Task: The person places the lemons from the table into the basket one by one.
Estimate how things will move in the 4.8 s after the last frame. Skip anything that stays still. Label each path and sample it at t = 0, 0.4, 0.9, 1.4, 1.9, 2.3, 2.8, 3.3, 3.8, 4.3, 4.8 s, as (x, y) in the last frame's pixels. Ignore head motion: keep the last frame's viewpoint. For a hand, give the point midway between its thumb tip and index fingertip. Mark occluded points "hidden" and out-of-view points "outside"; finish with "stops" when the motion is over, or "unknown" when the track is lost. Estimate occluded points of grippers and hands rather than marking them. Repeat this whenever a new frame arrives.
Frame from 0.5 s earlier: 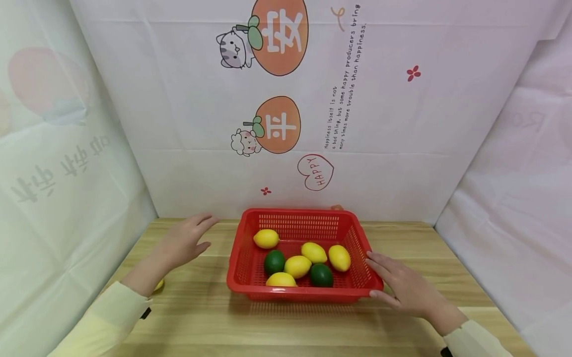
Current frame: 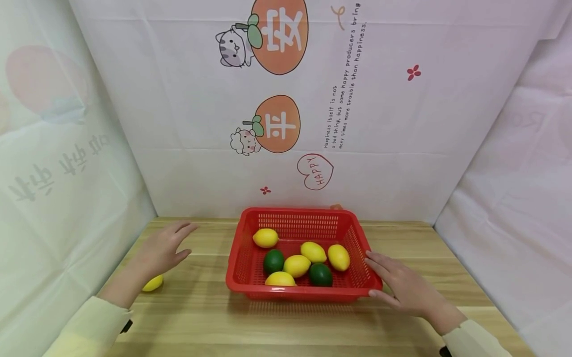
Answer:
yellow lemon: (150, 280) (150, 280) (150, 280) (150, 280) (149, 277) (150, 277) (152, 276) (153, 274) (154, 274) (155, 272) (162, 264)
left hand: (199, 240) (184, 249) (168, 261) (163, 272) (165, 279) (164, 281) (164, 280) (163, 276) (164, 275) (166, 271) (172, 265)

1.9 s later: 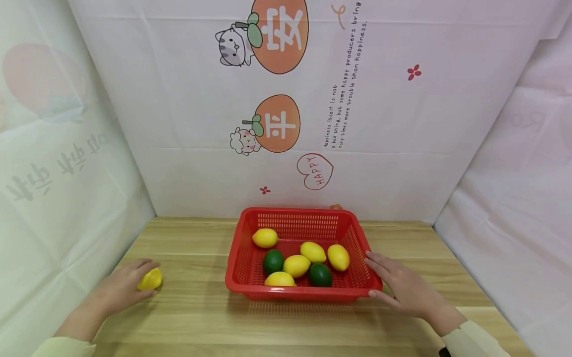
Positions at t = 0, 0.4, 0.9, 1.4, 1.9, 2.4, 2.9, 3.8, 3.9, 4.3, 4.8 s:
yellow lemon: (148, 278) (149, 277) (151, 276) (152, 275) (153, 274) (154, 272) (161, 264) (176, 253) (178, 252) (185, 246) (193, 239)
left hand: (164, 279) (163, 281) (163, 280) (162, 277) (163, 275) (165, 271) (171, 265) (185, 254) (187, 253) (193, 247) (201, 240)

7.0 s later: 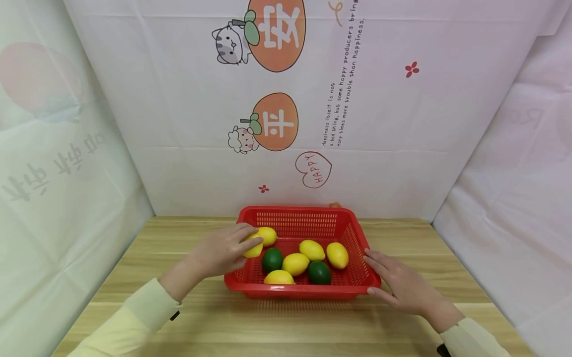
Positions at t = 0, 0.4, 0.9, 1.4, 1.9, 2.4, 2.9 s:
yellow lemon: (251, 246) (257, 251) (259, 256) (259, 258) (256, 276) stops
left hand: (262, 252) (267, 257) (269, 261) (269, 262) (267, 261) (265, 260) (262, 257)

